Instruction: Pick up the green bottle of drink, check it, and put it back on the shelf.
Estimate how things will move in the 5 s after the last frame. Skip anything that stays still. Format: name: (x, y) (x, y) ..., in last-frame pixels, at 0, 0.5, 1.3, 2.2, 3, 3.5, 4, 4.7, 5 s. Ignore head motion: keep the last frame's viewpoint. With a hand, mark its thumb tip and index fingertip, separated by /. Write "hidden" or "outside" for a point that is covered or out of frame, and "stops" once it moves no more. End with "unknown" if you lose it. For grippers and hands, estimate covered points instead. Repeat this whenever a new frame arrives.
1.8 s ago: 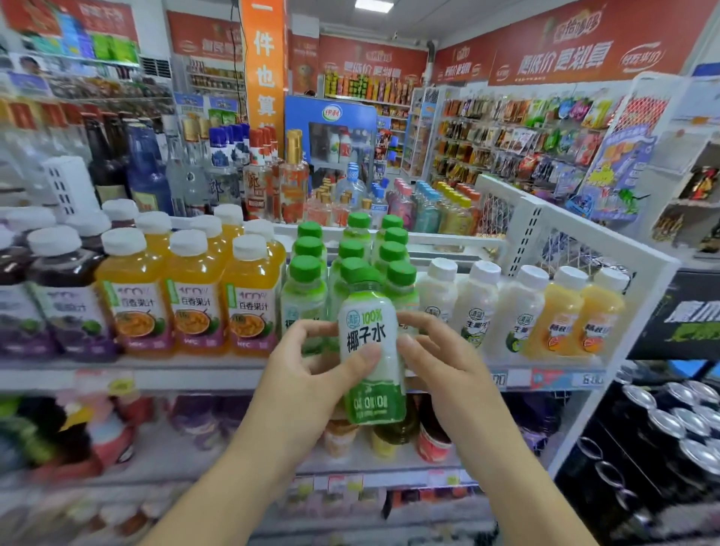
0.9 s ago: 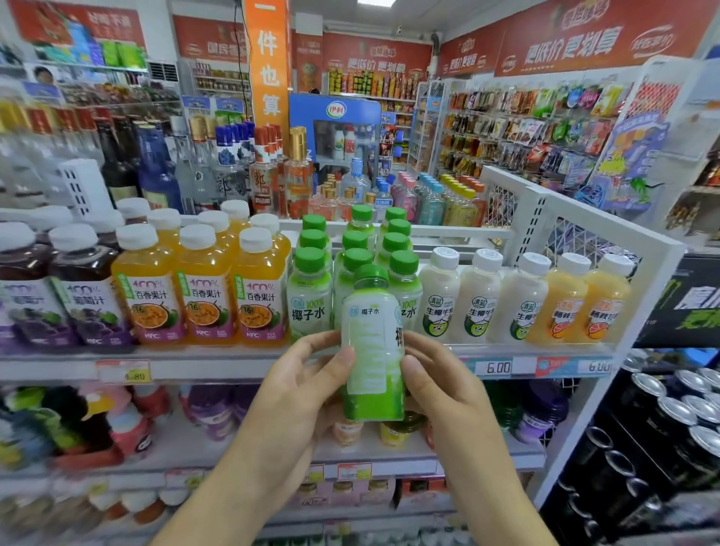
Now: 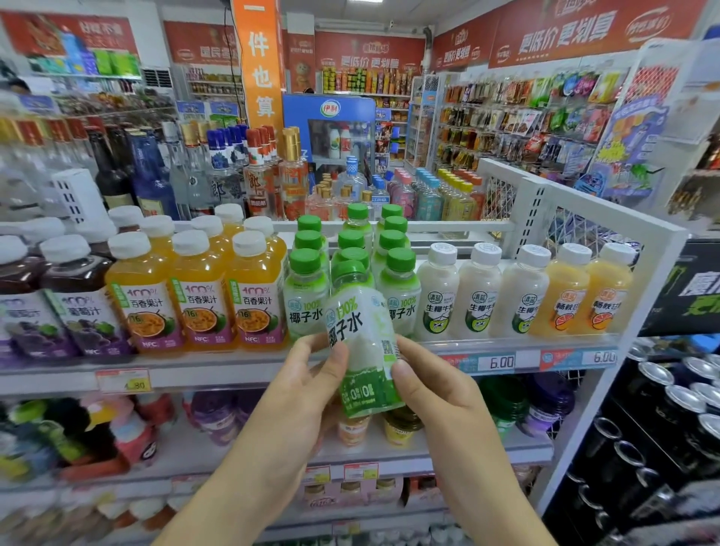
green-capped coconut water bottle: (362, 347) (353, 354) (364, 355) (367, 330) (346, 190) (346, 233) (353, 228) stops
green-capped coconut water bottle: (357, 222) (357, 222) (357, 222) (357, 222) hidden hidden (345, 209) (351, 190) (380, 148)
left hand: (346, 348)/(355, 334) (343, 345)/(359, 339) (339, 319)/(374, 351) (367, 373)/(354, 285) (304, 267)/(308, 248) (303, 270)/(310, 250) (305, 271)/(312, 248) (307, 266)/(312, 246) (330, 248)/(329, 212)
right hand: (395, 368)/(380, 337) (401, 379)/(398, 332) (396, 374)/(389, 326) (387, 279)/(374, 246) (352, 161)/(349, 138) (342, 217)/(339, 206) (351, 199)/(345, 193) (359, 164)/(360, 149) (395, 91)/(399, 78)

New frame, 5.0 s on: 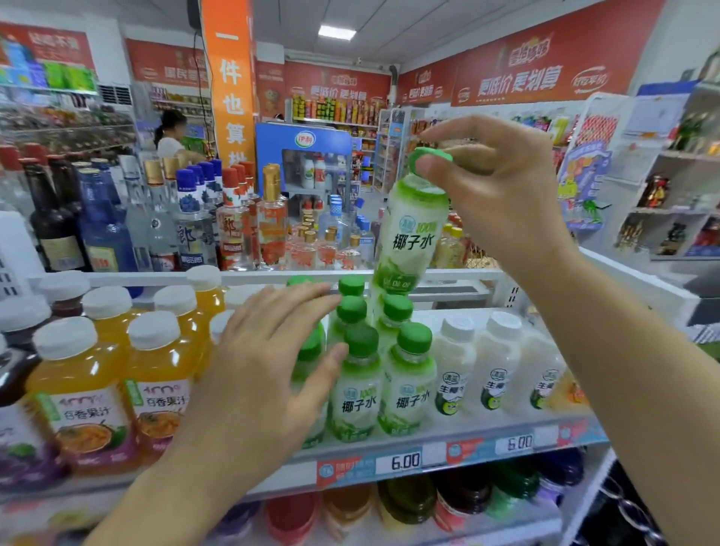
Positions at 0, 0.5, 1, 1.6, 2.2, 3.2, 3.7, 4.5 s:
green-capped coconut water bottle: (411, 229) (435, 441) (420, 469) (414, 446) (399, 446) (406, 462) (404, 473) (397, 496)
left hand: (345, 347)/(340, 296) (512, 521)/(439, 417) (484, 545)/(412, 472) (407, 503)/(397, 463) (401, 492)/(386, 447) (428, 505)/(425, 469) (403, 487)/(425, 488) (397, 501)/(423, 516)
right hand: (421, 158)/(425, 143) (481, 352)/(473, 337) (475, 501)/(474, 435) (472, 504)/(450, 428) (479, 505)/(463, 440) (443, 518)/(456, 442) outside/(452, 459) outside/(442, 485)

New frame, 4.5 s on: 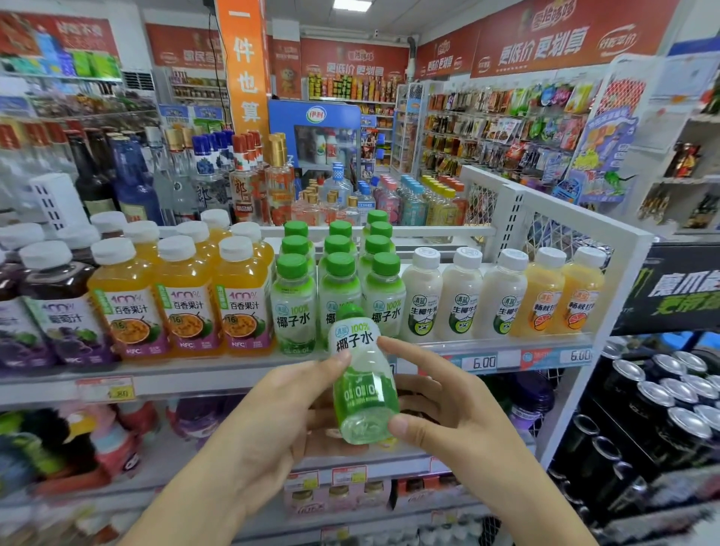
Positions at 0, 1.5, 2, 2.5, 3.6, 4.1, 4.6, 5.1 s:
green-capped coconut water bottle: (361, 375) hidden hidden (338, 217) stops
green-capped coconut water bottle: (385, 301) (385, 301) (385, 301) (385, 301) (415, 357) (398, 359) (402, 352) (404, 354)
left hand: (348, 354)/(372, 373) (302, 280)/(304, 253) (305, 284)/(304, 256) (305, 280)/(303, 254) (434, 370)/(405, 324) (411, 345)/(394, 336) (415, 364)/(392, 345) (404, 353)/(381, 340)

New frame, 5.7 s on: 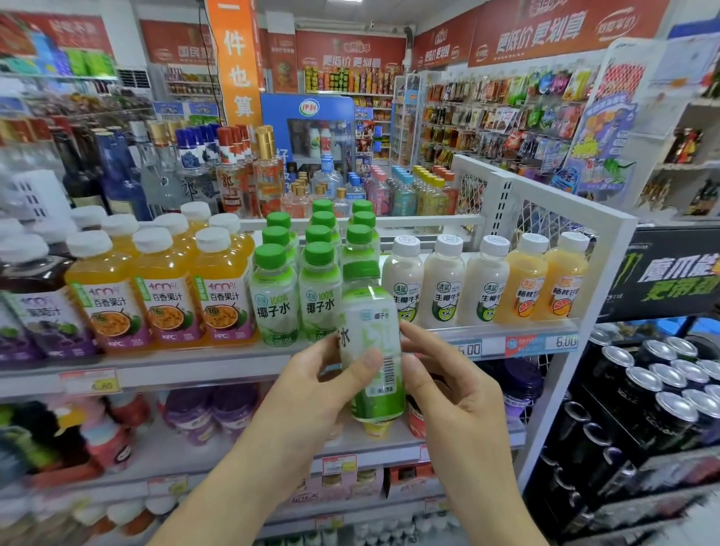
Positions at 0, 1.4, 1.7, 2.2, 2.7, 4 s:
green-capped coconut water bottle: (370, 343) (362, 371) (362, 354) (369, 292) (358, 280) (358, 277)
left hand: (383, 343)/(375, 327) (355, 326)/(379, 368) (375, 372)/(342, 317) (365, 332)/(339, 259) (336, 290)/(326, 236) (334, 293)/(326, 238)
right hand: (407, 362)/(403, 328) (396, 345)/(377, 331) (398, 329)/(402, 308) (388, 270)/(381, 240) (363, 257)/(357, 230) (344, 229)/(351, 220)

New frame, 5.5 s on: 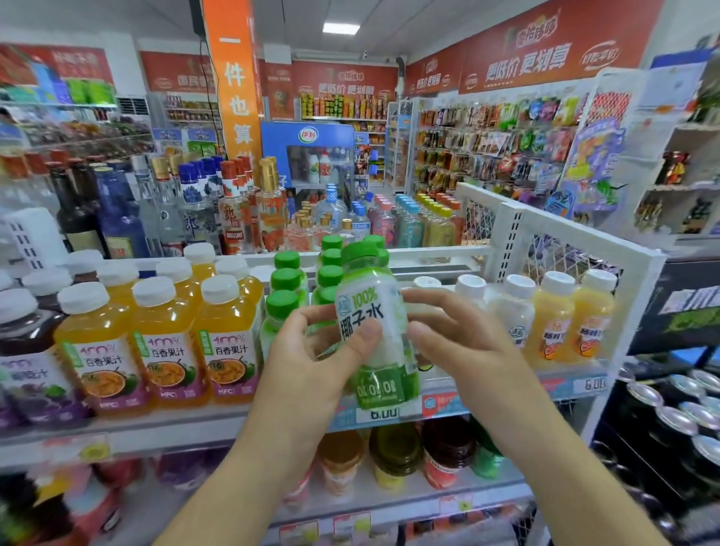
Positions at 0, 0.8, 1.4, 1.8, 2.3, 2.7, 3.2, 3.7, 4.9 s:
green-capped coconut water bottle: (375, 329) (391, 353) (395, 371) (393, 379) (401, 393) (403, 385) (419, 354) (423, 216) (373, 281)
left hand: (376, 329)/(352, 308) (363, 349)/(373, 340) (358, 361)/(377, 358) (372, 362)/(411, 364) (372, 347)/(412, 376) (390, 371)/(406, 359) (434, 412)/(396, 322) (353, 303)/(339, 258) (338, 334)/(328, 291)
right hand: (408, 328)/(399, 303) (412, 392)/(411, 354) (419, 421)/(430, 345) (420, 459)/(433, 354) (440, 413)/(431, 357) (443, 439)/(430, 366) (449, 320)/(456, 284) (462, 173)/(460, 144) (371, 258)/(364, 255)

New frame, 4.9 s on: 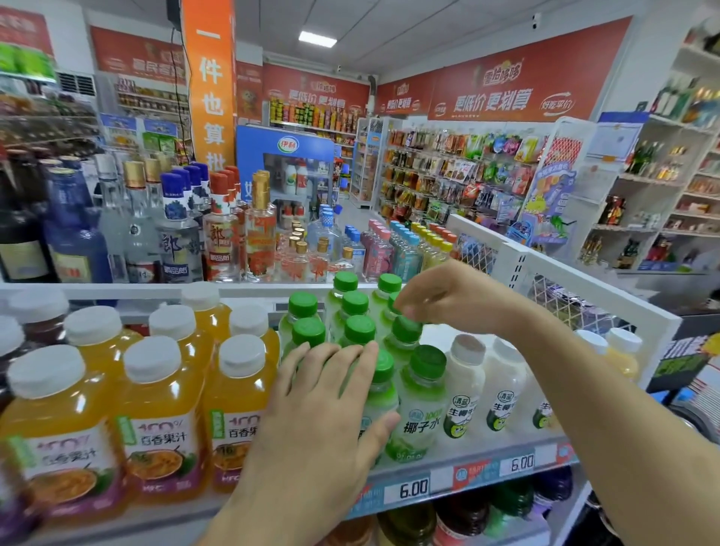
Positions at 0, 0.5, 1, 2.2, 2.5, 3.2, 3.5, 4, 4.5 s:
green-capped coconut water bottle: (396, 307) (397, 307) (479, 243) (586, 524) (560, 531) (537, 535) (551, 530) outside outside
left hand: (387, 412)/(365, 352) (388, 409)/(365, 351) (408, 389)/(380, 316) (651, 543)/(545, 472) outside/(542, 508) outside/(539, 512) (551, 543)/(546, 511) outside/(543, 525) (555, 536)/outside
right hand: (407, 310)/(398, 306) (387, 307)/(391, 292) (498, 182)/(501, 159) outside/(631, 486) outside/(618, 532) outside/(599, 536) outside/(588, 520) outside/(593, 539) outside

